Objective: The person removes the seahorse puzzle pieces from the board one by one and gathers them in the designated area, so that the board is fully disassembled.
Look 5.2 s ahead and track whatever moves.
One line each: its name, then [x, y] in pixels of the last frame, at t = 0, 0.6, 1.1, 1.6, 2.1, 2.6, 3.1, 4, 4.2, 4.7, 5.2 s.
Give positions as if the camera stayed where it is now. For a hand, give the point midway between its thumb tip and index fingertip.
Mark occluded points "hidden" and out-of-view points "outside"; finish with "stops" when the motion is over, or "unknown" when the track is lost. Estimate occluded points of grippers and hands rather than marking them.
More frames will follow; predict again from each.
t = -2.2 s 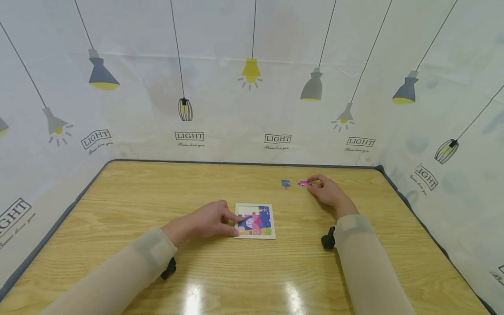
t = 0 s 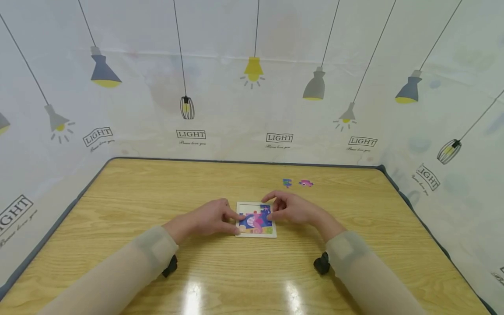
dark blue dotted corner puzzle piece: [265, 208] [266, 209] [266, 209] [267, 209] [267, 208] [268, 207] [268, 204] [295, 194] [305, 191] [325, 190] [327, 186]
right hand: [266, 207] [265, 209] [264, 211] [265, 211] [265, 211] [265, 208] [266, 204] [290, 194] [300, 191] [318, 189] [320, 185]

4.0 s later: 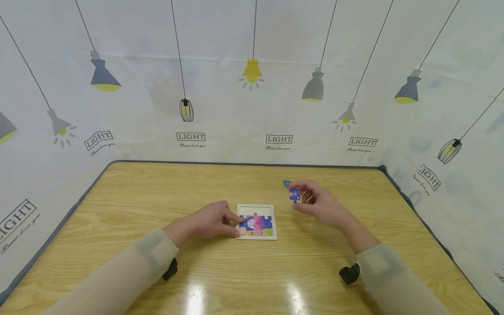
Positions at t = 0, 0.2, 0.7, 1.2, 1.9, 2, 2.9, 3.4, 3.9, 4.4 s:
dark blue dotted corner puzzle piece: [295, 195] [305, 192] [325, 191] [327, 187] [326, 185] stops
right hand: [290, 195] [300, 192] [318, 190] [321, 186] [320, 184] [321, 182] [322, 182] [322, 182] [322, 182] [326, 180]

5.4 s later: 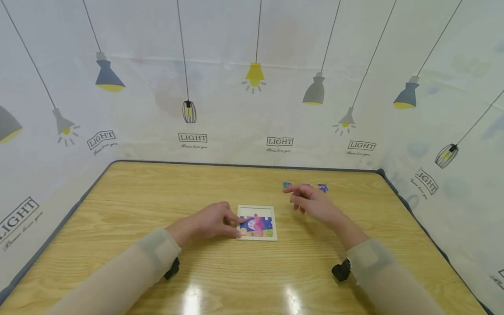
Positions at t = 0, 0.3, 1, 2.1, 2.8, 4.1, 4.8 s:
right hand: [287, 193] [267, 201] [254, 209] [250, 219] stops

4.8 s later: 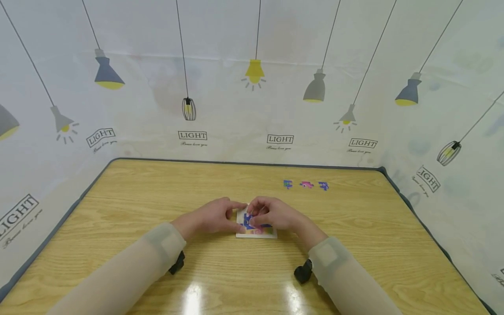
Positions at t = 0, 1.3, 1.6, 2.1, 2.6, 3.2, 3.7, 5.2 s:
blue and white puzzle piece: [248, 219] [249, 210] [260, 205] [282, 199] [290, 200] stops
right hand: [250, 215] [252, 204] [263, 199] [283, 194] [291, 195] stops

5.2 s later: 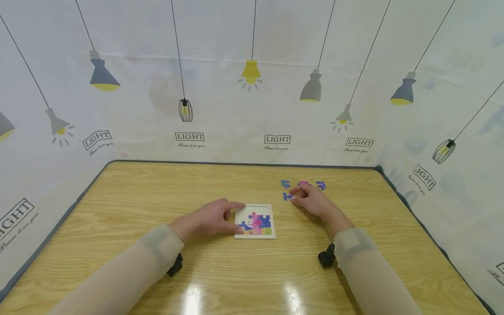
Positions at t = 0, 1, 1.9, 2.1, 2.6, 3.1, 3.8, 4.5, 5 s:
right hand: [289, 194] [289, 194] [264, 207] [261, 210] [257, 215] stops

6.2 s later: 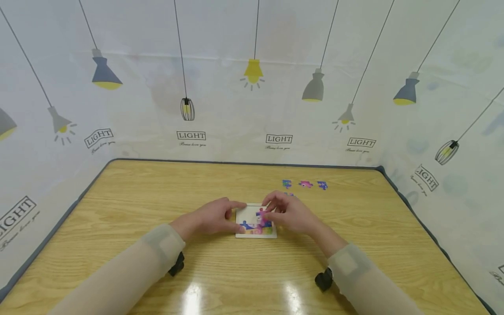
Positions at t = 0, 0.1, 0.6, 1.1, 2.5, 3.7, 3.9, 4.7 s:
pink and white seahorse body puzzle piece: [264, 216] [267, 215] [292, 209] [311, 206] [308, 198] stops
right hand: [263, 209] [267, 208] [292, 205] [309, 200] [306, 194] stops

